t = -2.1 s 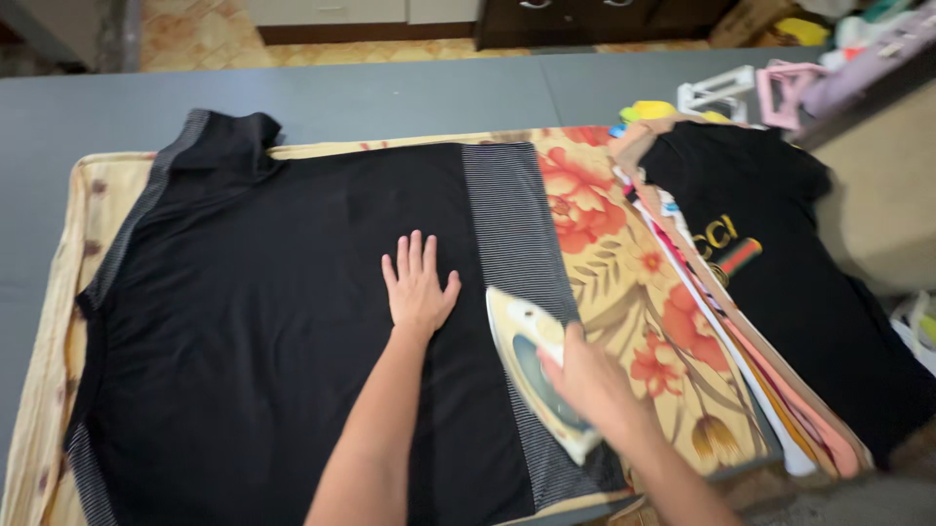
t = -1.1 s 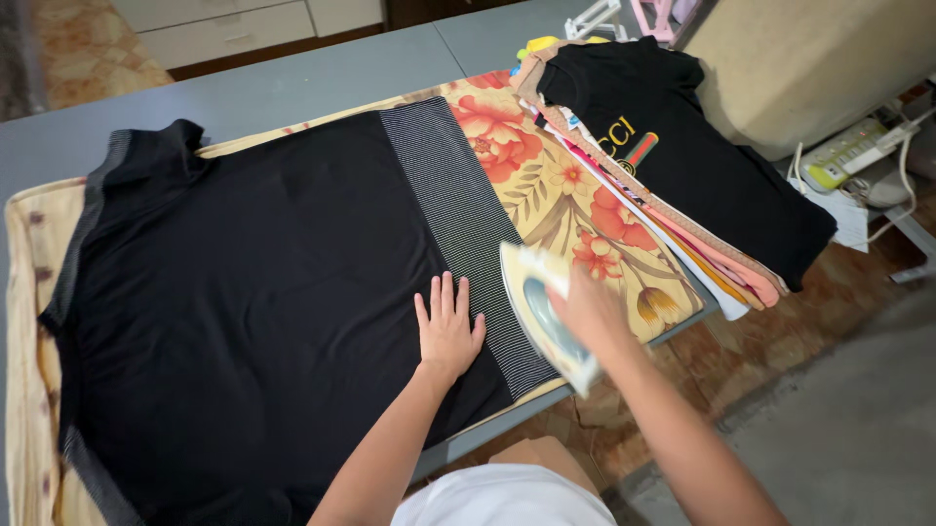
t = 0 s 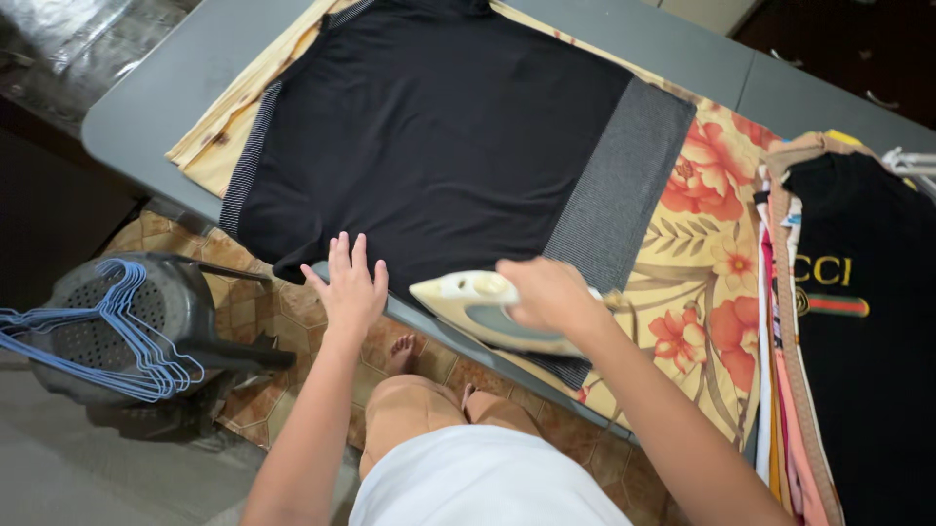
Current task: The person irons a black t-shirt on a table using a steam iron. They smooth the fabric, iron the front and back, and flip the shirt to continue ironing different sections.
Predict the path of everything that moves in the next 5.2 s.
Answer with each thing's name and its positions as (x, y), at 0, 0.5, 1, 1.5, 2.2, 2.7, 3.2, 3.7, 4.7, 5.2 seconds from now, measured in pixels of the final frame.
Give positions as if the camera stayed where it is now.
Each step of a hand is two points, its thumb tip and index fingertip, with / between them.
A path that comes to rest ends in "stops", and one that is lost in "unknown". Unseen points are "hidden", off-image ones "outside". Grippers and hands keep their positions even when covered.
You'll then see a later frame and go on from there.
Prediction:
cream and white steam iron: (500, 311) (464, 297) (403, 272) (294, 138) (269, 115) (354, 235) (326, 82) (335, 121) (443, 151) (442, 277)
black t-shirt with striped hem: (446, 161) (446, 161) (446, 161) (446, 161) (446, 161) (433, 153) (434, 142) (433, 123) (419, 175) (431, 173)
left hand: (380, 264)/(358, 234) (298, 223)/(275, 200) (247, 165)/(212, 144) (248, 154)/(240, 157) (239, 157)/(234, 162) (257, 92)/(233, 78) (251, 92)/(233, 80) (246, 84)/(230, 75) (246, 96)/(234, 88) (242, 99)/(222, 84)
right hand: (511, 304)/(510, 283) (472, 286)/(477, 267) (417, 266)/(422, 248) (309, 122)/(315, 108) (284, 94)/(288, 84) (368, 232)/(382, 206) (311, 50)/(352, 52) (328, 96)/(363, 96) (453, 140)/(474, 130) (457, 273)/(476, 259)

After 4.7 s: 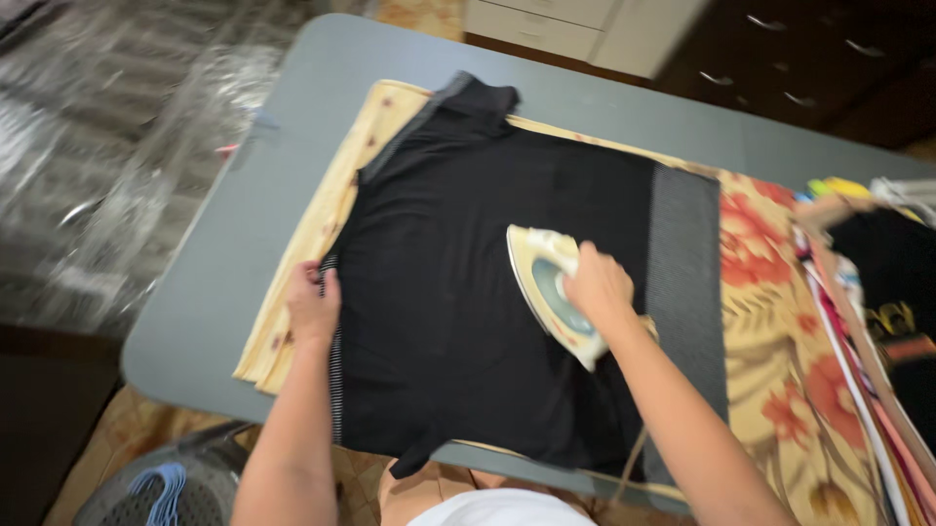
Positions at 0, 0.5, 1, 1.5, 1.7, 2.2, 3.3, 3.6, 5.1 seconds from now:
cream and white steam iron: (554, 291) (608, 429) (664, 367) (652, 377) (662, 290) (621, 262) (547, 194) (499, 233) (499, 265)
black t-shirt with striped hem: (505, 300) (514, 294) (514, 274) stops
left hand: (329, 272)/(314, 266) (331, 279)/(305, 268) (546, 368)/(543, 324) (540, 336)/(529, 292) (533, 312)/(516, 268) (471, 244)/(454, 209) (459, 237)/(434, 205) (456, 233)/(422, 201) (405, 251)/(383, 228)
right hand: (565, 279)/(581, 265) (623, 423)/(637, 403) (683, 359)/(693, 338) (673, 365)/(694, 353) (679, 276)/(697, 267) (639, 246)/(651, 236) (556, 180)/(562, 167) (516, 220)/(520, 205) (515, 254)/(526, 237)

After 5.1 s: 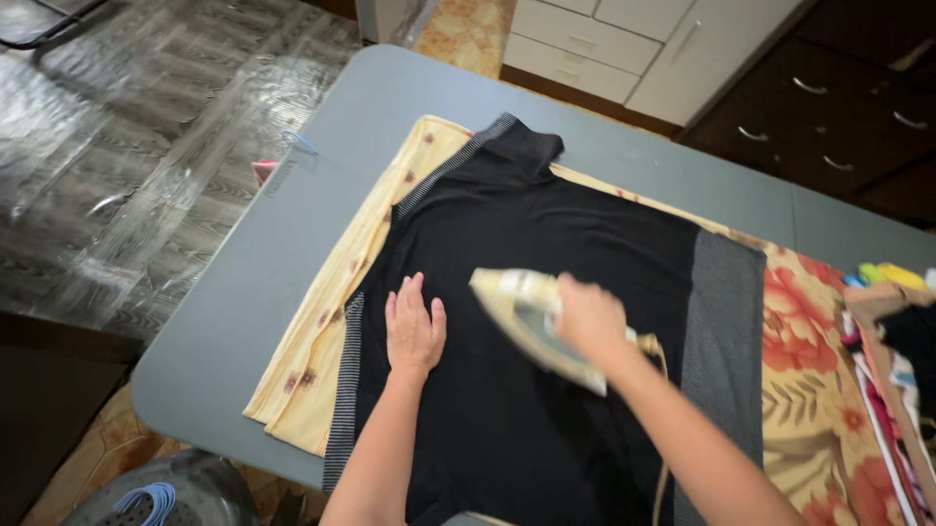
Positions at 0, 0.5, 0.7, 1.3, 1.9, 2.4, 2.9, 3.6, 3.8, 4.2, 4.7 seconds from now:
cream and white steam iron: (535, 326) (593, 446) (629, 488) (714, 477) (721, 392) (723, 295) (746, 340) outside (688, 471) outside (879, 403)
left hand: (437, 301)/(416, 274) (445, 309)/(428, 284) (465, 317)/(444, 287) (631, 364)/(621, 324) (638, 361)/(635, 328) (637, 360)/(637, 329) (637, 356)/(634, 325) (630, 349)/(628, 318) (628, 351)/(627, 320) (624, 356)/(621, 325) (617, 359)/(615, 330)
right hand: (554, 317)/(567, 299) (631, 457)/(640, 438) (688, 505)/(695, 479) (785, 482)/(804, 472) (776, 373)/(794, 366) (770, 269)/(793, 275) (797, 319)/(827, 316) outside (766, 506)/(784, 495) outside outside

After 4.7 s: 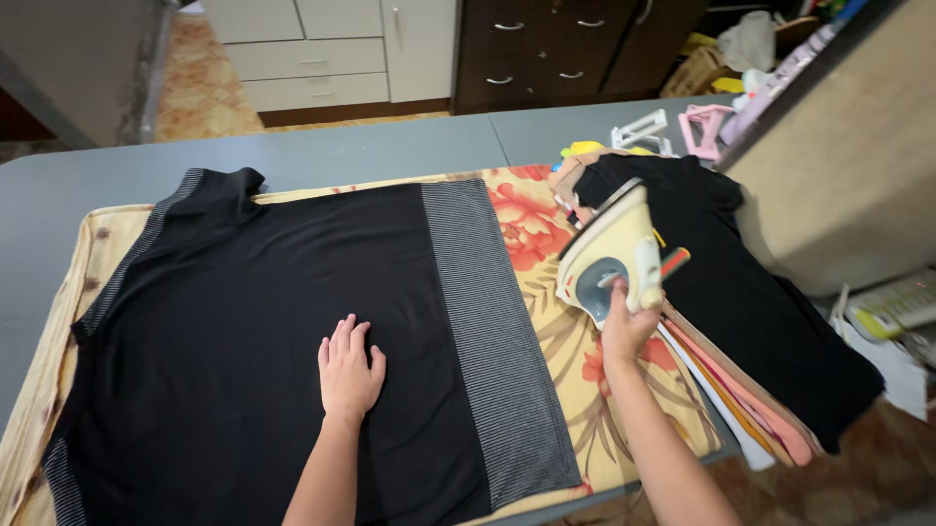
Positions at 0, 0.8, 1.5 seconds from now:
black t-shirt with striped hem: (300, 351) (300, 351) (270, 381)
left hand: (375, 348)/(364, 323) (385, 380)/(369, 354) outside
right hand: (620, 280)/(636, 276) (524, 360)/(557, 330) (193, 522)/(181, 508)

